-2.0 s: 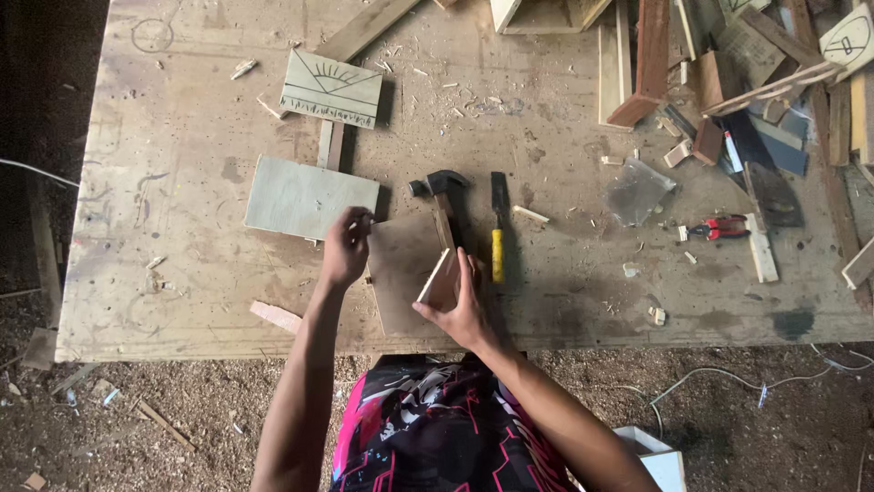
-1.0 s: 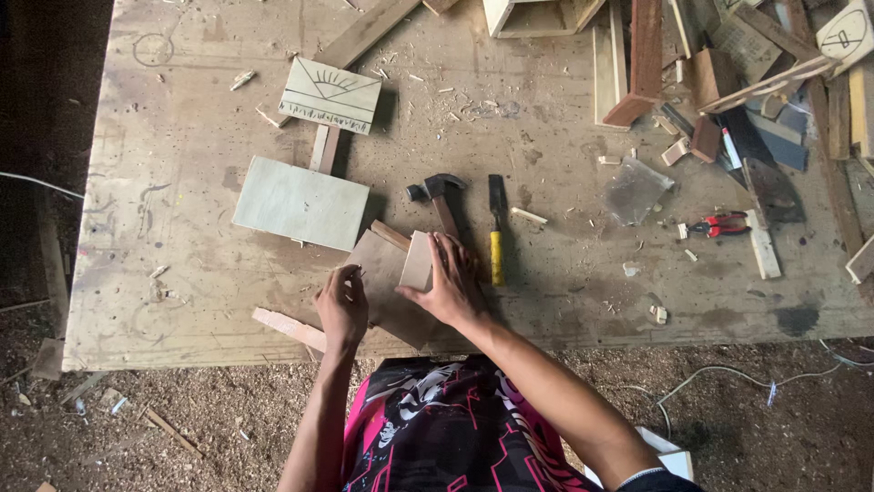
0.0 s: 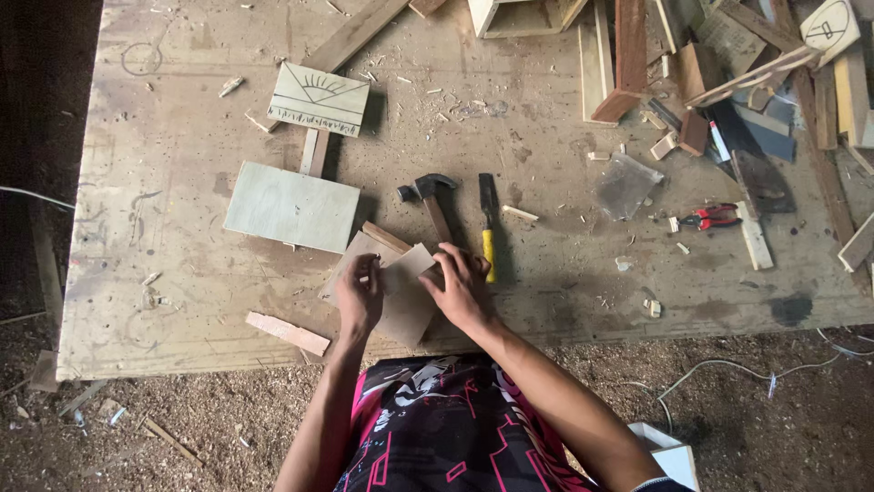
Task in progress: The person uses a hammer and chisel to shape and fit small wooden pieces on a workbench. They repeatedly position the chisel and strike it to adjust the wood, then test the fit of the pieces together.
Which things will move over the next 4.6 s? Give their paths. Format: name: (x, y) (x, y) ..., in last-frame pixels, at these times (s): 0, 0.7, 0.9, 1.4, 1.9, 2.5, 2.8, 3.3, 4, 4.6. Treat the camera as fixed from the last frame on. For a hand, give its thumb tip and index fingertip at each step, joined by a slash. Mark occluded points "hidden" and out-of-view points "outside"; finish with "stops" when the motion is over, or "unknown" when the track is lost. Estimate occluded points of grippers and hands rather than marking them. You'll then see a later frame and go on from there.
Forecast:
small rectangular plywood piece: (408, 268) (408, 256) (409, 251) (411, 250) (409, 249) (409, 250) (409, 251) stops
left hand: (376, 263)/(377, 259) (380, 230)/(378, 226) (380, 238)/(382, 238) (378, 245)/(378, 246) (383, 248)/(383, 248) (387, 244)/(386, 243) (383, 247)/(383, 246) (390, 250)/(389, 248) (403, 275)/(409, 275) (389, 270)/(388, 268)
right hand: (422, 281)/(436, 256) (419, 277)/(431, 254) (420, 274)/(434, 252) (419, 272)/(437, 249) (416, 272)/(431, 247) (417, 276)/(431, 249) (422, 277)/(432, 248) (416, 275)/(432, 239) (408, 275)/(413, 270) (423, 267)/(429, 251)

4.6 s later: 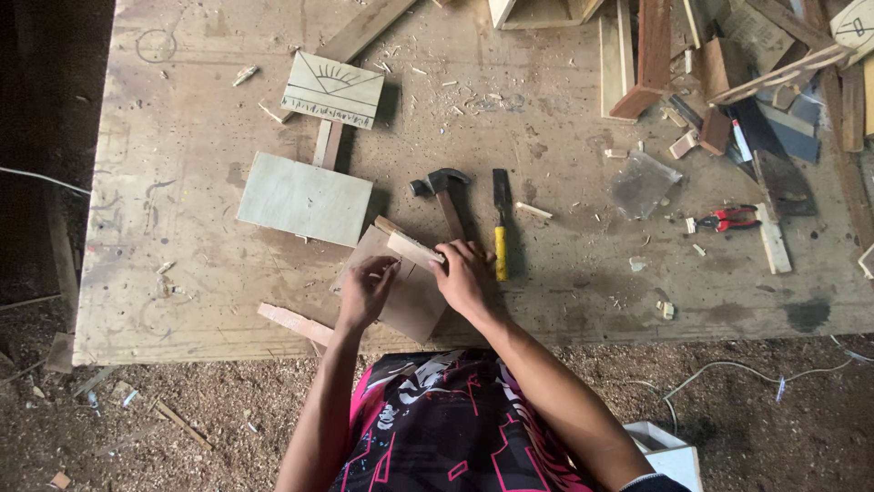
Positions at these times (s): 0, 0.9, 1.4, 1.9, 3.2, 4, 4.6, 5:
small rectangular plywood piece: (414, 251) (470, 215) (456, 221) (451, 240) (439, 251) (431, 263) stops
left hand: (396, 266)/(395, 263) (409, 241)/(405, 241) (425, 246)/(421, 247) (416, 237)/(412, 239) (434, 249)/(432, 247) (428, 229)/(423, 222) (430, 241)/(433, 226) (431, 237)/(433, 223)
right hand: (431, 264)/(438, 247) (489, 225)/(483, 225) (475, 235)/(471, 224) (464, 261)/(469, 227) (451, 263)/(444, 237) (442, 274)/(448, 238) stops

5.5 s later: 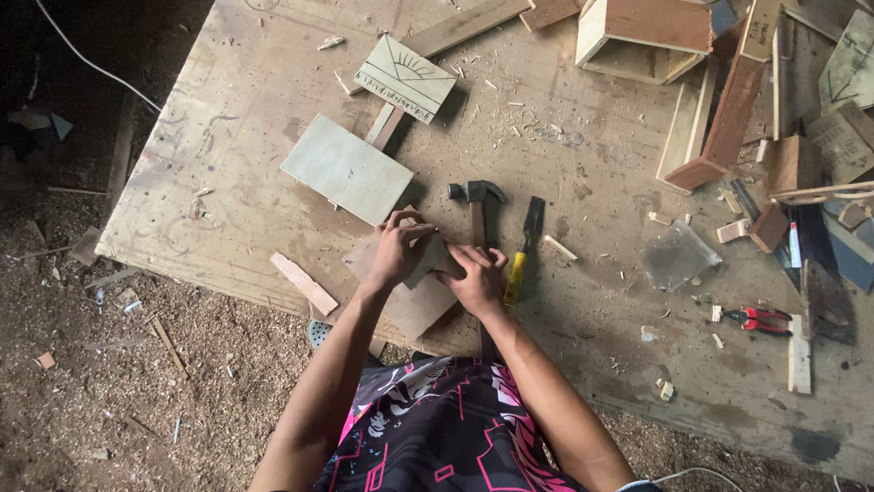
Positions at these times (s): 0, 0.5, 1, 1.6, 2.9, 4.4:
claw hammer with wooden handle: (478, 219) (478, 219) (478, 219) (476, 214) (476, 243) (471, 249)
left hand: (429, 241)/(435, 227) (428, 240)/(437, 227) (425, 245)/(437, 228) (424, 241)/(435, 228) (428, 241)/(439, 230) (419, 262)/(417, 272)
right hand: (430, 274)/(448, 244) (436, 274)/(449, 241) (433, 274)/(448, 244) (469, 238)/(493, 227) (485, 274)/(492, 264) (482, 276)/(492, 265)

